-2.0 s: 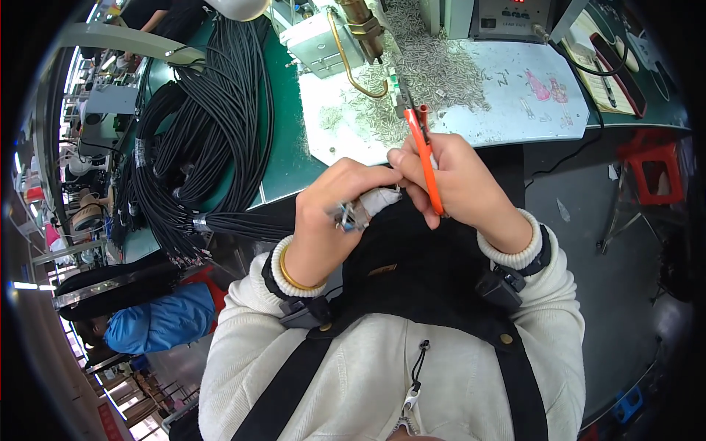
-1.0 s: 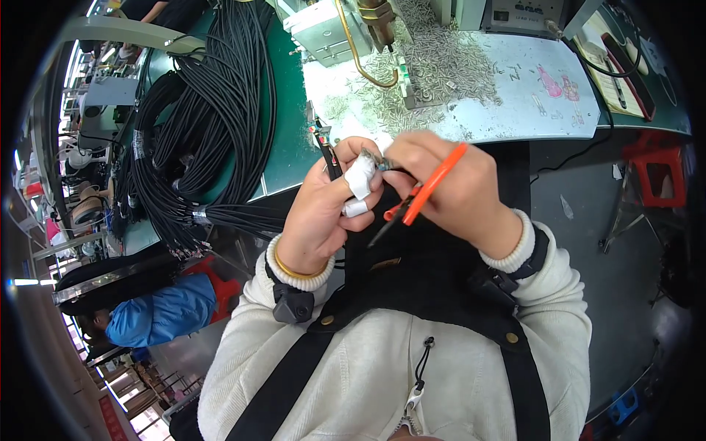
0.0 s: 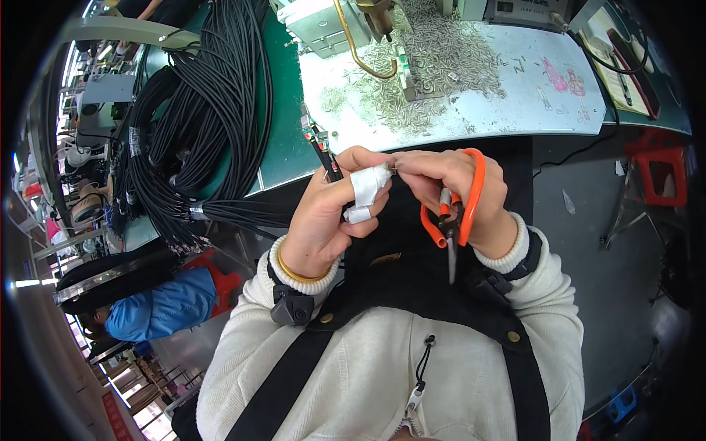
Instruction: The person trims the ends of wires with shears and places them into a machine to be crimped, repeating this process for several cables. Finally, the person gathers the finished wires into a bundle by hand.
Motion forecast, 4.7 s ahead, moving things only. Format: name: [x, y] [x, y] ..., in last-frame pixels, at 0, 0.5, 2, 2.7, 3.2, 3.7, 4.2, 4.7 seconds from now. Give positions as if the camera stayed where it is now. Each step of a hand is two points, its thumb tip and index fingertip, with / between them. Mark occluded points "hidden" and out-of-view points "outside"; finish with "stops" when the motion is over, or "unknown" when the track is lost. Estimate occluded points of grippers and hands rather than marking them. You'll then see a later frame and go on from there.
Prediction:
orange-handled shears: [453, 214] [453, 189] [438, 48] [435, 52] [465, 79] [487, 112] [461, 128] [447, 207]
handful of black cables with metal plugs: [331, 168] [329, 195] [344, 75] [340, 75] [329, 113] [380, 173] [368, 174] [357, 171]
left hand: [373, 174]/[381, 165] [386, 183]/[382, 162] [379, 69]/[385, 70] [379, 72]/[378, 73] [372, 100]/[387, 101] [419, 174]/[424, 168] [410, 165]/[399, 140] [374, 138]/[396, 144]
right hand: [411, 168]/[411, 164] [402, 176]/[403, 166] [407, 56]/[413, 69] [407, 61]/[411, 72] [421, 86]/[423, 98] [425, 125]/[427, 131] [420, 139]/[437, 162] [426, 155]/[407, 141]

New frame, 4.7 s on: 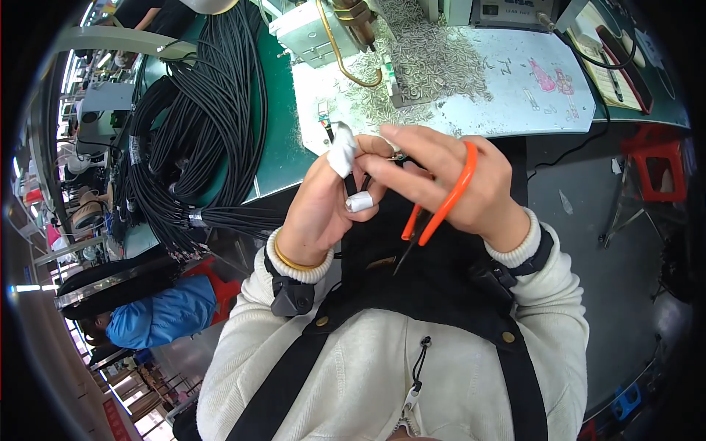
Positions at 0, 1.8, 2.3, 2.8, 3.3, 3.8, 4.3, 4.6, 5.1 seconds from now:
orange-handled shears: [435, 209] [450, 130] [426, 56] [427, 64] [466, 88] [451, 166] [434, 168] [448, 152] [429, 204]
handful of black cables with metal plugs: [346, 176] [324, 99] [326, 81] [325, 85] [323, 134] [373, 175] [378, 181] [341, 184] [332, 173]
left hand: [363, 145]/[384, 150] [361, 94]/[367, 91] [366, 81]/[369, 80] [369, 83]/[361, 82] [366, 123]/[374, 111] [398, 180]/[404, 149] [407, 196]/[405, 148] [380, 180]/[376, 156] [382, 180]/[381, 165]
right hand: [413, 159]/[393, 146] [398, 150]/[410, 173] [393, 70]/[401, 78] [395, 75]/[402, 81] [410, 98]/[413, 105] [389, 181]/[393, 164] [394, 178]/[394, 168] [406, 159]/[407, 168] [411, 173]/[407, 164]

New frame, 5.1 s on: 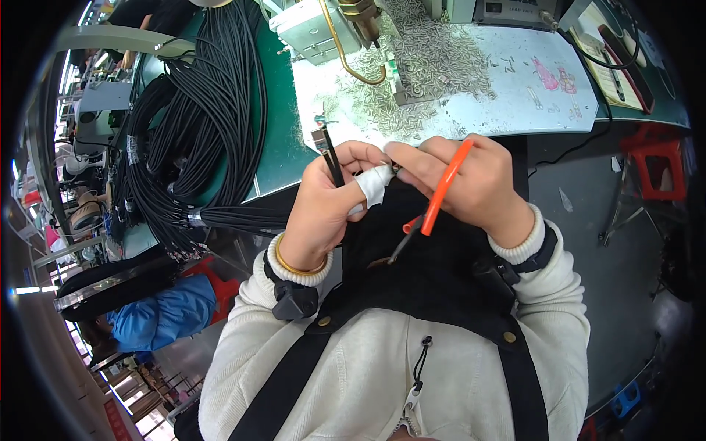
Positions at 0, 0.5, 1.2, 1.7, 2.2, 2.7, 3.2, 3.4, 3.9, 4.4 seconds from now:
orange-handled shears: [434, 204] [453, 187] [414, 186] [447, 62] [431, 53] [434, 54] [463, 103] [454, 121] [435, 143] [439, 209]
handful of black cables with metal plugs: [335, 172] [350, 183] [329, 164] [344, 83] [340, 75] [340, 76] [388, 170] [396, 173] [360, 194] [333, 161]
left hand: [386, 179]/[385, 164] [387, 170]/[381, 155] [378, 158]/[379, 144] [370, 78]/[377, 74] [371, 81]/[374, 77] [370, 80]/[374, 77] [401, 179]/[419, 186] [410, 188]/[426, 191] [383, 170]/[384, 152] [375, 175]/[375, 164]
right hand: [415, 172]/[412, 162] [417, 173]/[409, 154] [398, 192]/[421, 187] [413, 73]/[419, 84] [396, 64]/[403, 74] [398, 66]/[405, 75] [415, 108]/[408, 113] [399, 144]/[400, 146] [399, 155]/[417, 184] [411, 168]/[404, 156]

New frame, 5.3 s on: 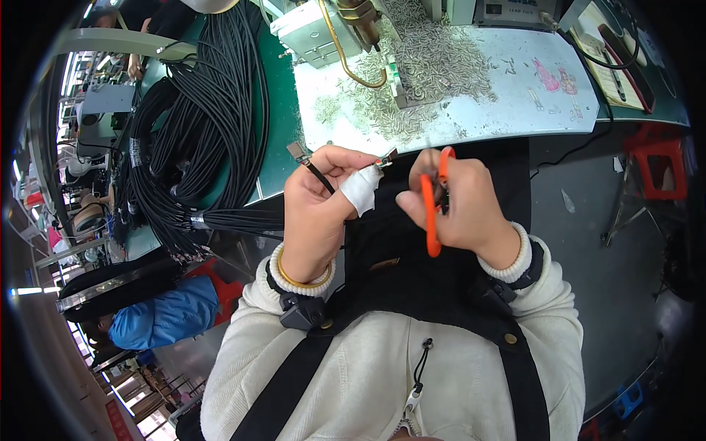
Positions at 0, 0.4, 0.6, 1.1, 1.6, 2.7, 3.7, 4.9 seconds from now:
orange-handled shears: [436, 196] [409, 187] [437, 154] [423, 58] [425, 56] [455, 128] [422, 56] [452, 135]
handful of black cables with metal plugs: [321, 179] [327, 160] [330, 99] [335, 76] [333, 80] [326, 161] [343, 99] [385, 157]
left hand: [368, 176]/[366, 163] [370, 154]/[372, 146] [363, 101]/[371, 99] [368, 80]/[372, 79] [374, 84]/[375, 78] [370, 146]/[370, 133] [372, 80]/[369, 78] [389, 166]/[393, 150]
right hand: [404, 200]/[421, 184] [392, 192]/[411, 190] [402, 160]/[414, 173] [394, 64]/[400, 74] [393, 65]/[402, 75] [407, 135]/[406, 143] [396, 63]/[402, 76] [406, 139]/[410, 136]

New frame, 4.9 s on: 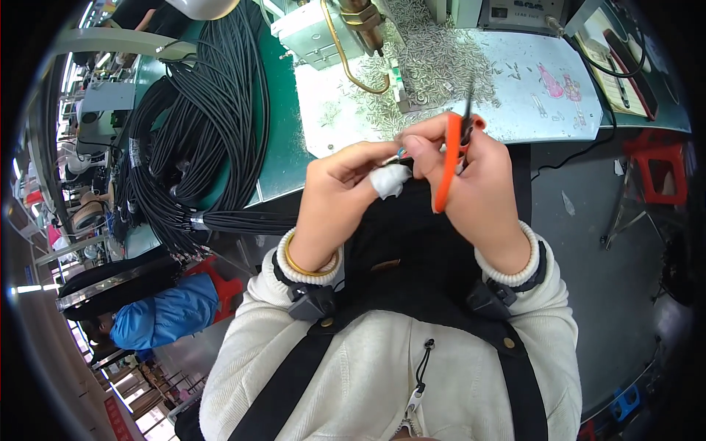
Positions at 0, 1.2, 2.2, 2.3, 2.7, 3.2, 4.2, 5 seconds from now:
orange-handled shears: [457, 143] [429, 211] [416, 194] [423, 187] [441, 62] [434, 61] [445, 171] [438, 196]
handful of black cables with metal plugs: [388, 163] [369, 174] [373, 163] [370, 154] [361, 99] [358, 102] [392, 191] hidden
left hand: [392, 172]/[396, 156] [387, 178]/[386, 162] [385, 163]/[385, 145] [380, 148]/[383, 134] [375, 84]/[381, 81] [374, 87]/[369, 86] [389, 191]/[400, 182] [310, 165]/[288, 142]
right hand: [409, 146]/[414, 143] [417, 167]/[411, 160] [401, 196]/[425, 194] [401, 188]/[420, 191] [409, 76]/[419, 85] [401, 71]/[409, 77] [414, 178]/[439, 169] [402, 212]/[415, 201]

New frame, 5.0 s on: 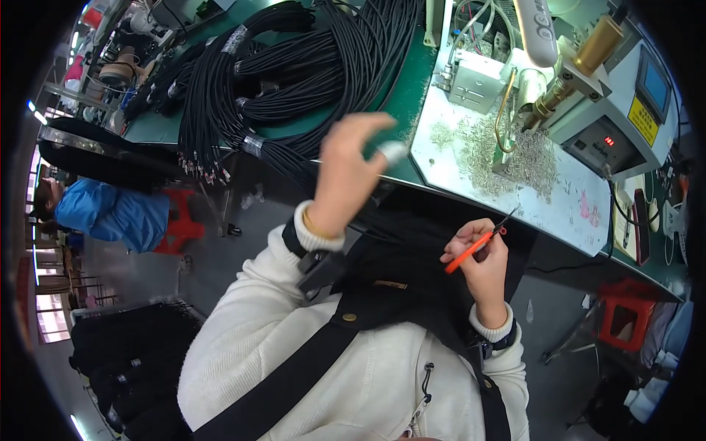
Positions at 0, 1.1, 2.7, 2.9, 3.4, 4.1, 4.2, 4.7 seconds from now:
orange-handled shears: [482, 241] [326, 146] [388, 214] [392, 205] [445, 212] [410, 223] [406, 222] [392, 208]
large taped bundle of black cables: [289, 163] [235, 101] [311, 215] [340, 206] [294, 182] [294, 179] [293, 179] [278, 177]
handful of black cables with metal plugs: hidden hidden [367, 143] [377, 127] [413, 150] [367, 197] [365, 193] [353, 174]
left hand: [404, 163]/[400, 134] [146, 11]/outside [278, 178]/[319, 145] [359, 173]/[366, 115] [266, 131]/[269, 96] [268, 130]/[270, 120] [254, 125]/[251, 113] [246, 115]/[250, 111]
right hand: [451, 240]/[461, 237] [315, 152]/[330, 136] [345, 201]/[341, 195] [362, 205]/[364, 190] [406, 201]/[400, 197] [377, 225]/[373, 225] [375, 221]/[370, 221] [360, 201]/[350, 207]

